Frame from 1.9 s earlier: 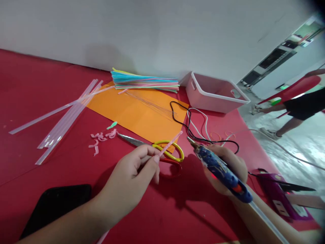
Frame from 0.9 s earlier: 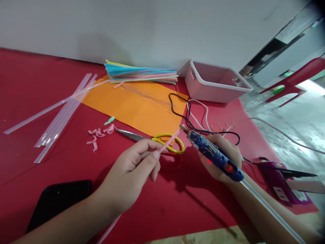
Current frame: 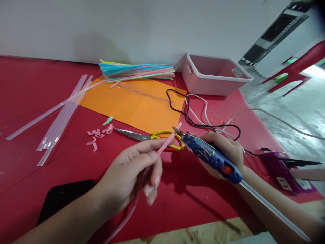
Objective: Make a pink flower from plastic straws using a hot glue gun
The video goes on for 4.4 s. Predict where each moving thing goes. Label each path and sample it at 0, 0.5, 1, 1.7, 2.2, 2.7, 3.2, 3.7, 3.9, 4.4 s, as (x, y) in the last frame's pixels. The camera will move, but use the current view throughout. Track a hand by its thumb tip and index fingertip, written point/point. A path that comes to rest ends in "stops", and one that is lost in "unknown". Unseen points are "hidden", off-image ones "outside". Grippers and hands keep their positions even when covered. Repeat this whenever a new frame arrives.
blue hot glue gun: (211, 156) (218, 155) (218, 160) (217, 168) (217, 167) (216, 162) (218, 160) (217, 163) (217, 168) (218, 163)
left hand: (161, 154)/(174, 142) (160, 159)/(176, 143) (158, 163)/(175, 140) (160, 161)/(176, 146) (160, 156)/(177, 144) (159, 148)/(177, 140) (161, 148)/(171, 138) (160, 151)/(170, 142) stops
right hand: (198, 152)/(200, 147) (201, 150)/(205, 147) (200, 152)/(204, 149) (204, 154)/(202, 154) (202, 153)/(203, 154) (200, 152)/(203, 152) (202, 152)/(205, 150) (203, 152)/(205, 152) (202, 154)/(203, 155) (201, 152)/(204, 152)

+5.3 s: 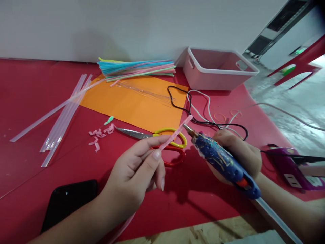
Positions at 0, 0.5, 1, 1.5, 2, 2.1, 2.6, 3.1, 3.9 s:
blue hot glue gun: (225, 163) (221, 163) (217, 166) (214, 169) (214, 165) (214, 166) (215, 167) (215, 168) (223, 165)

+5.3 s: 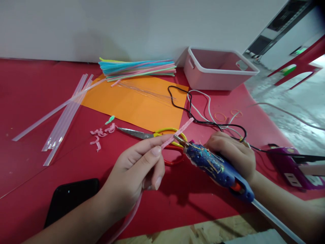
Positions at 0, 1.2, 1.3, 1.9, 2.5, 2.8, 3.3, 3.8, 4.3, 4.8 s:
blue hot glue gun: (218, 169) (217, 170) (218, 171) (218, 165) (220, 176) (219, 168) (215, 167) (215, 172) (224, 178) (217, 168)
left hand: (161, 145)/(173, 138) (162, 144)/(172, 139) (162, 145)/(173, 139) (162, 145)/(172, 136) (161, 146)/(173, 141) (162, 144)/(167, 147) (162, 146)/(165, 151) (165, 146)/(160, 158) (164, 148)/(160, 161) (167, 149)/(162, 160)
right hand: (205, 152)/(205, 157) (204, 153)/(202, 156) (205, 154)/(203, 156) (204, 152)/(205, 153) (205, 158)/(202, 159) (205, 154)/(204, 155) (205, 153)/(203, 156) (203, 156)/(201, 158) (205, 159)/(204, 160) (201, 154)/(202, 157)

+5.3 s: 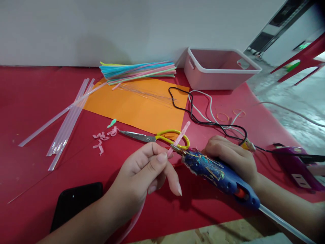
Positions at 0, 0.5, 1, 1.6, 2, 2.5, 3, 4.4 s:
blue hot glue gun: (220, 176) (224, 159) (223, 160) (220, 166) (225, 165) (220, 163) (217, 169) (221, 161)
left hand: (169, 152)/(165, 165) (167, 148)/(174, 151) (166, 147)/(178, 138) (166, 148)/(177, 141) (166, 146)/(173, 147) (167, 148)/(177, 140) (166, 146)/(174, 147) (163, 146)/(177, 137)
right hand: (205, 161)/(203, 163) (204, 154)/(208, 151) (205, 157)/(207, 152) (204, 156)/(206, 156) (207, 153)/(209, 155) (205, 154)/(207, 154) (205, 156)/(204, 157) (207, 153)/(210, 151)

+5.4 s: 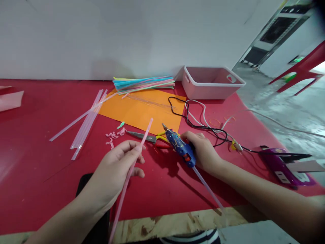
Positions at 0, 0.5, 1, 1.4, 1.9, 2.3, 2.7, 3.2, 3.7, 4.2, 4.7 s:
pink plastic straw: (131, 171) (153, 165) (157, 155) (156, 157) (156, 153) stops
blue hot glue gun: (180, 146) (202, 126) (198, 156) (192, 151) (186, 155) (187, 155) (187, 157) (188, 155) (188, 159) (187, 157) (187, 160)
left hand: (143, 146)/(142, 151) (154, 168)/(156, 163) (152, 164)/(157, 162) (152, 167)/(158, 162) (150, 165)/(157, 157) stops
right hand: (187, 148)/(182, 144) (197, 133)/(198, 128) (198, 157)/(192, 150) (192, 153)/(191, 150) (186, 157)/(185, 152) (186, 157)/(185, 153) (187, 159)/(185, 154) (187, 158)/(187, 155) (187, 161)/(187, 157) stops

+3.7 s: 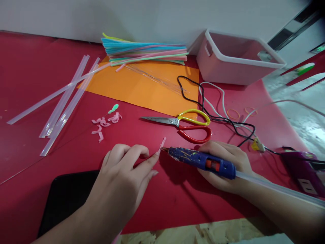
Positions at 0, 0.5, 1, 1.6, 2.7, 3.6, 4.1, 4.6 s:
pink plastic straw: (159, 150) (159, 150) (160, 150) (160, 150) (159, 165) (165, 158) (161, 167) (182, 159)
blue hot glue gun: (202, 161) (200, 158) (199, 162) (201, 162) (197, 157) (205, 171) (232, 162) (244, 110)
left hand: (149, 167)/(158, 157) (150, 168)/(158, 157) (151, 168)/(160, 155) (151, 168)/(159, 157) (152, 169)/(152, 175) (155, 173)/(163, 161) (155, 169)/(153, 177) (188, 164)/(176, 171)
right hand: (199, 162)/(200, 157) (199, 161)/(199, 155) (198, 164)/(198, 158) (199, 164)/(200, 158) (216, 160)/(197, 147) (231, 166)/(203, 161) (234, 164)/(222, 150) (210, 127)/(209, 123)

